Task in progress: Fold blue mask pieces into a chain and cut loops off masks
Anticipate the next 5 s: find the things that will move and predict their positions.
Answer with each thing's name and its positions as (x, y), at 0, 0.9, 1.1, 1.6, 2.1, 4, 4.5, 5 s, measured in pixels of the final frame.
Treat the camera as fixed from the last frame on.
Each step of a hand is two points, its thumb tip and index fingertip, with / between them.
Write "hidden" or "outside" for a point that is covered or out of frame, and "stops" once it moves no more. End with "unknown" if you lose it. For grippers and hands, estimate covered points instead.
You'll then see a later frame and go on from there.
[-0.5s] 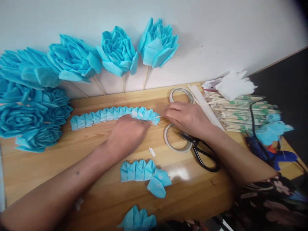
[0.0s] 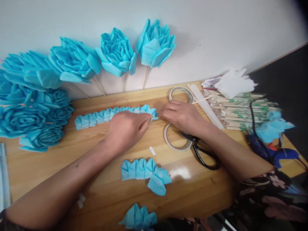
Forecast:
wooden skewer: (185, 107) (187, 104) (188, 105) (188, 106) (188, 105) (234, 133) (258, 131) (254, 148)
left hand: (144, 119)/(147, 123) (140, 123)/(139, 130) (142, 124)/(140, 129) (142, 123)/(139, 130) (146, 119)/(150, 120) (88, 127)/(83, 135) (69, 204)/(80, 182) (59, 195)/(73, 179)
right hand: (165, 113)/(160, 117) (166, 112)/(160, 115) (167, 112)/(161, 115) (168, 111)/(160, 114) (163, 114)/(161, 116) (198, 121)/(197, 117) (242, 99)/(239, 87) (151, 121)/(148, 94)

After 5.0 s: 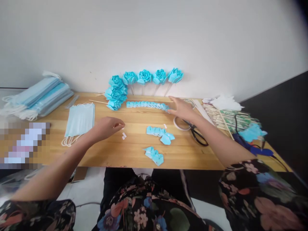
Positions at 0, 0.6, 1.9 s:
left hand: (122, 125)/(123, 127) (120, 131)/(122, 133) (118, 133)/(119, 137)
right hand: (169, 110)/(169, 96) (147, 109)/(143, 96) (138, 107)/(135, 103)

